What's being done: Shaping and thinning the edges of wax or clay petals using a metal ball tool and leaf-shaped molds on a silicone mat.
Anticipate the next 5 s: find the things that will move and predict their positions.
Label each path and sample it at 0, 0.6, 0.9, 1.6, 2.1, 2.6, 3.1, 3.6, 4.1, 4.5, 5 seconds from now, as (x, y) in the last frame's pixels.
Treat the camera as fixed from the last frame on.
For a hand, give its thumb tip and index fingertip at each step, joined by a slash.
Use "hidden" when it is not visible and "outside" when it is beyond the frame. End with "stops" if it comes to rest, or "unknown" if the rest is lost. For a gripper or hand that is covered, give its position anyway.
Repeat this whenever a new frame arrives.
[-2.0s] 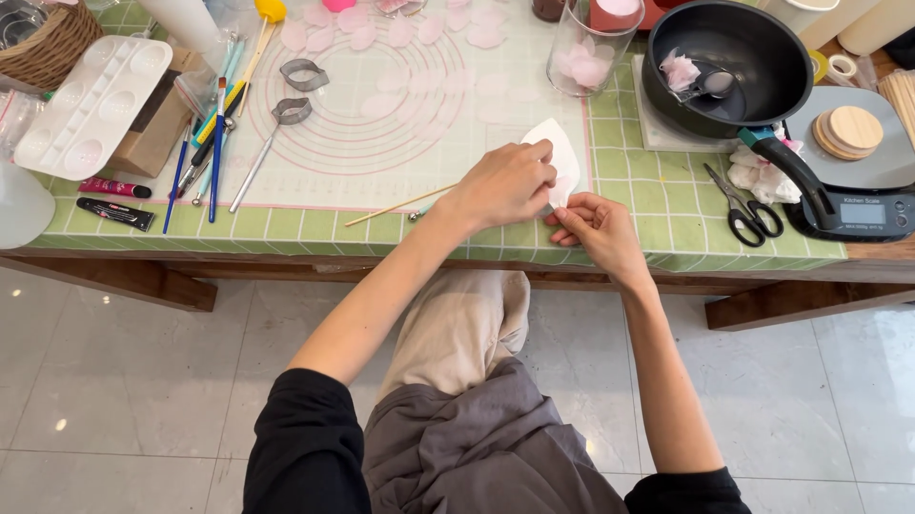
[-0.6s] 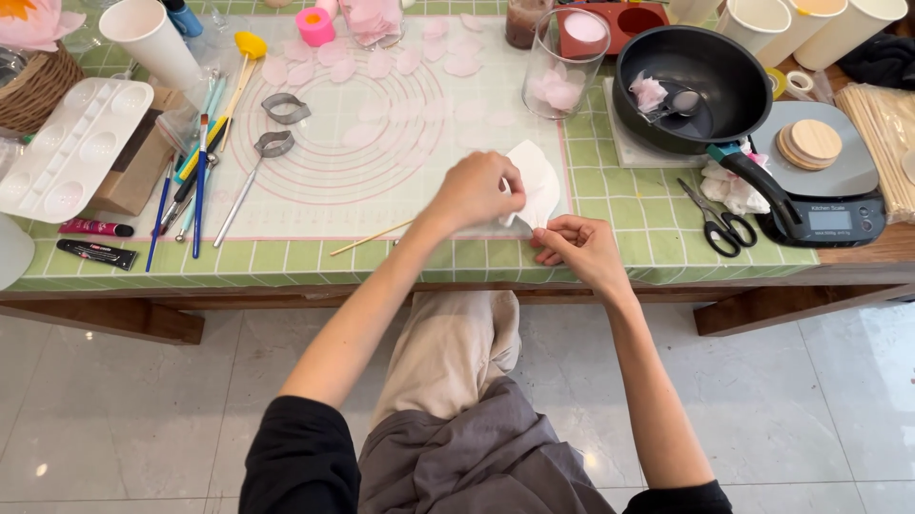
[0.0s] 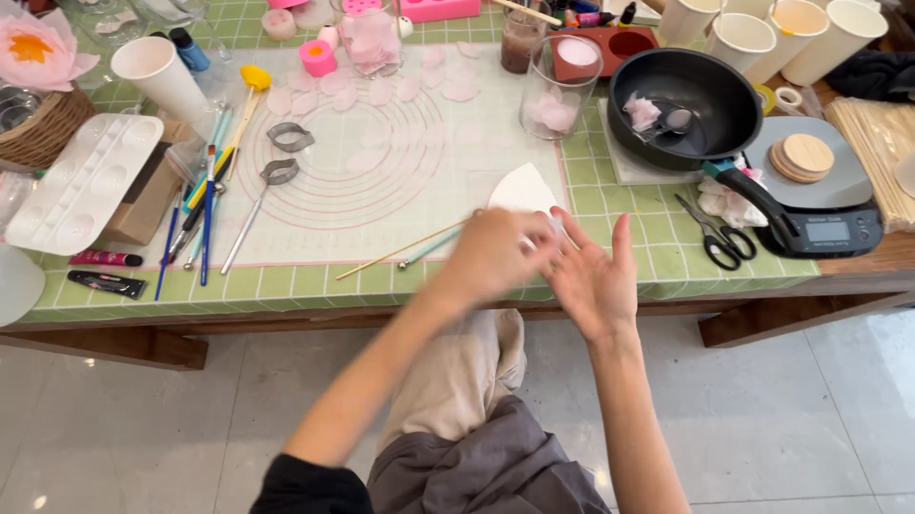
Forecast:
teal-handled metal ball tool: (433, 246) (436, 228) (440, 214) (528, 306) (529, 307) (523, 318) (514, 307) (513, 310) (513, 298) (512, 316) (520, 324)
thin pale pink petal: (558, 234) (563, 287) (567, 298) (563, 309) (567, 313) (573, 307) (568, 306) (565, 304) (566, 305) (559, 307) (570, 311)
left hand: (552, 253)/(553, 245) (435, 245)/(424, 235) (424, 234)/(420, 233) (514, 311)/(500, 311) (521, 316)/(498, 315) (518, 327)/(509, 318) (521, 325)/(496, 305) (500, 316)/(496, 312) (496, 304)/(489, 330) (502, 323)/(493, 321) (509, 335)/(503, 330)
right hand: (628, 218)/(554, 208) (618, 251)/(558, 222) (625, 262)/(552, 236) (621, 268)/(542, 261) (613, 269)/(548, 263) (613, 270)/(560, 246) (605, 271)/(552, 257) (601, 269)/(548, 256) (599, 270)/(552, 261) (584, 271)/(550, 252) (595, 273)/(557, 256)

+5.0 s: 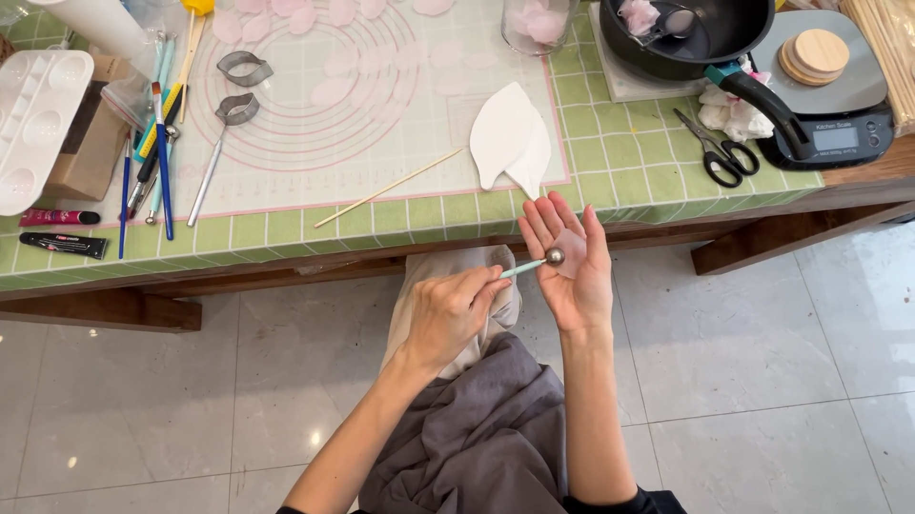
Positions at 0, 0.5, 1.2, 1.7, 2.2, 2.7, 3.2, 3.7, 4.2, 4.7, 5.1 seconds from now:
teal-handled metal ball tool: (515, 271) (527, 274) (531, 267) (529, 254) (519, 236) (411, 158) stops
thin pale pink petal: (568, 253) (566, 248) (558, 244) (558, 250) (554, 254) (535, 251) (520, 254) (508, 254) (503, 259) (505, 258) (505, 247)
left hand: (504, 282)/(497, 278) (512, 279)/(508, 280) (514, 270)/(507, 272) (516, 254)/(489, 274) (506, 249)/(491, 259) (403, 163)/(398, 158) (510, 229)/(510, 226) (489, 240)/(499, 216) (484, 246)/(494, 230) (487, 242)/(494, 229) (480, 224)/(491, 198)
right hand: (594, 210)/(553, 194) (622, 209)/(548, 189) (629, 208)/(536, 194) (629, 212)/(538, 205) (616, 210)/(538, 201) (605, 208)/(521, 184) (581, 209)/(511, 184) (519, 246)/(495, 235) (509, 251)/(487, 243) (512, 246)/(489, 246) (511, 240)/(490, 234)

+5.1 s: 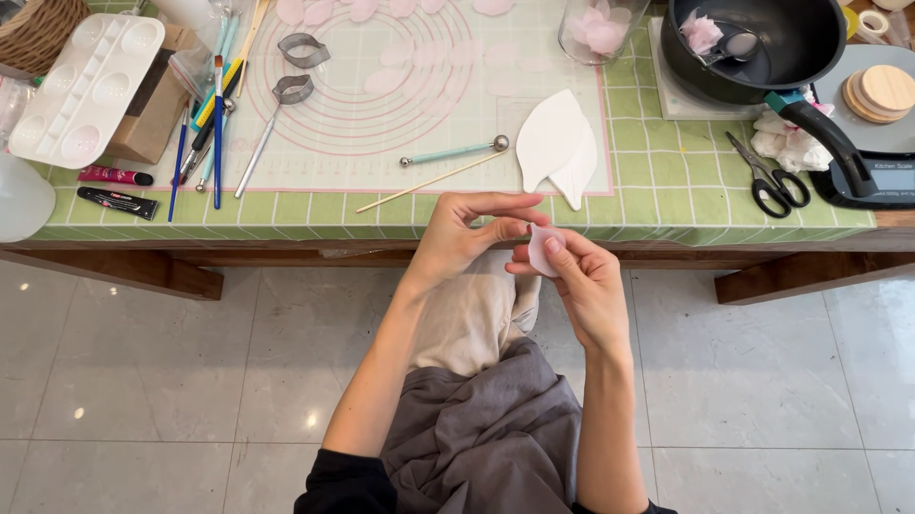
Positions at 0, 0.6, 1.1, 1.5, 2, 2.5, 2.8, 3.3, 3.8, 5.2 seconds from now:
white leaf-shaped mold half: (549, 138) (549, 138) (549, 138) (549, 138) (549, 138) (549, 138) (549, 138) (550, 142) (604, 76) (587, 127)
thin pale pink petal: (545, 250) (536, 216) (392, 53) (364, 43) hidden hidden hidden hidden (352, 48) (352, 48)
thin pale pink petal: (396, 53) (396, 53) hidden hidden hidden hidden (411, 46) (379, 40) (545, 162) (569, 180)
left hand: (522, 224)/(536, 199) (530, 224)/(520, 169) (379, 43)/(368, 7) (345, 33)/(342, 4) (395, 42)/(406, 34) (393, 39)/(408, 34) (407, 41)/(404, 36) (379, 14)/(376, 8) (552, 138)/(552, 124) (553, 169)/(556, 154)
right hand: (550, 243)/(528, 235) (546, 232)/(540, 210) (597, 198)/(595, 179) (614, 188)/(605, 177) (608, 187)/(595, 179) (603, 185)/(591, 179) (550, 186)/(564, 156) (529, 188)/(539, 154) (649, 35)/(630, 57) (635, 115)/(625, 122)

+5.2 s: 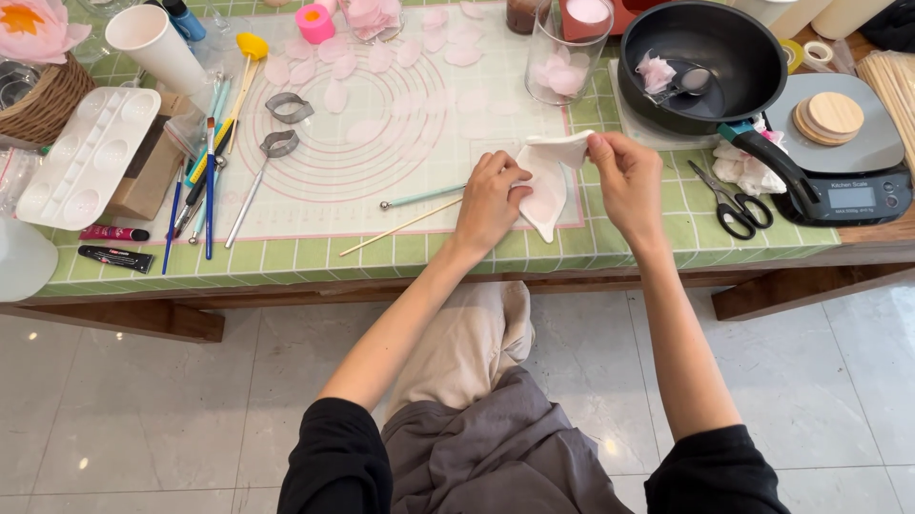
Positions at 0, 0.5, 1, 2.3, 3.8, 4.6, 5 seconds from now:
white leaf-shaped mold half: (558, 151) (547, 159) (542, 178) stops
white leaf-shaped mold half: (543, 197) (543, 204) (541, 222) hidden (543, 219) (548, 220) (547, 211)
left hand: (526, 192)/(528, 178) (527, 193)/(534, 179) (515, 198)/(524, 185) (544, 225)/(542, 215) (530, 221)/(536, 208) (563, 227)/(548, 211) (547, 230)/(549, 196)
right hand: (592, 138)/(586, 145) (579, 177)/(573, 174) (558, 224)/(552, 206) (566, 234)/(558, 195) (560, 220)/(552, 204) stops

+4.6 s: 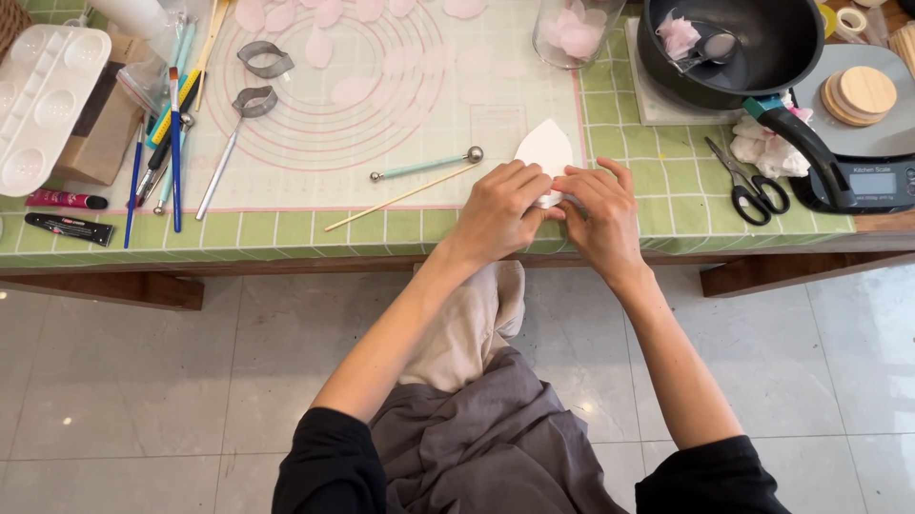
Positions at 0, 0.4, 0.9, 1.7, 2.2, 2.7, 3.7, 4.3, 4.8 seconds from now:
white leaf-shaped mold half: (548, 203) (546, 193) (552, 181) (552, 174) (557, 172) (558, 163) (549, 188) (548, 180) (547, 180)
left hand: (563, 212)/(548, 193) (546, 213)/(550, 177) (531, 182)/(543, 145) (555, 196)/(545, 144) (558, 191)/(551, 145) (537, 171)/(556, 129) (542, 190)/(542, 180) (534, 185)/(536, 178) (533, 183)/(534, 180)
right hand: (561, 202)/(557, 186) (560, 198)/(556, 180) (551, 198)/(559, 171) (557, 179)/(559, 163) (562, 188)/(555, 163) (558, 171)/(551, 158) (555, 191)/(558, 175) (548, 185)/(554, 171) (556, 182)/(564, 165)

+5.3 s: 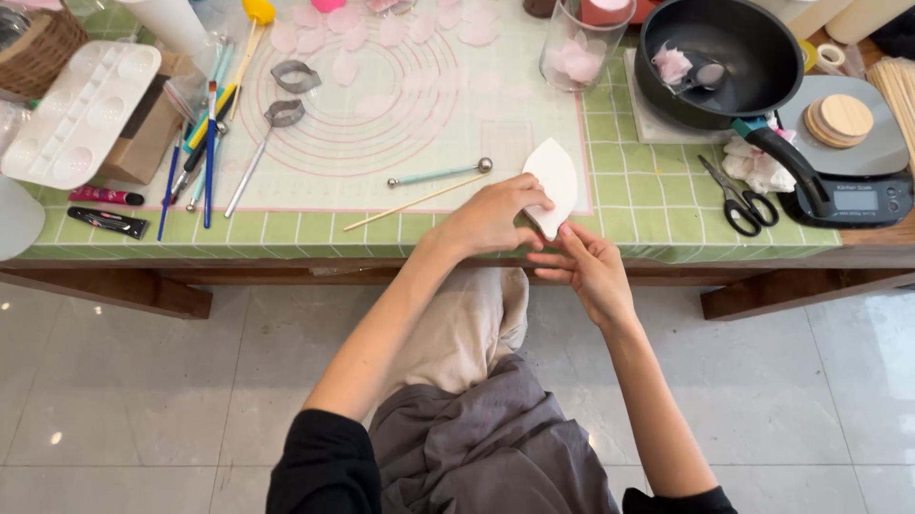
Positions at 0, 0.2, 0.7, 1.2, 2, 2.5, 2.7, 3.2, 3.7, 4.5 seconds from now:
white leaf-shaped mold half: (552, 186) (551, 182) (555, 150) (557, 174) (545, 180) (507, 189) stops
white leaf-shaped mold half: (552, 189) (551, 191) (546, 194) (559, 202) (591, 212) (580, 207) (574, 203) (573, 197) (573, 199) (583, 197)
thin pale pink petal: hidden hidden (546, 200) (566, 209) (596, 223) (580, 221) (575, 216) (567, 209) (569, 210) (582, 207)
left hand: (537, 247)/(551, 211) (539, 212)/(549, 209) (535, 135)/(542, 126) (543, 221)/(545, 193) (520, 221)/(539, 196) (500, 261)/(496, 228) (554, 250)/(558, 232) (559, 234)/(562, 214) (556, 236)/(560, 224) (559, 204)/(572, 179)
right hand: (568, 229)/(546, 224) (561, 233)/(547, 218) (557, 235)/(548, 218) (559, 218)/(553, 211) (617, 262)/(609, 246) (584, 262)/(580, 248) (574, 252)/(571, 243) (568, 239)/(567, 231) (564, 244)/(563, 239) (608, 219)/(580, 223)

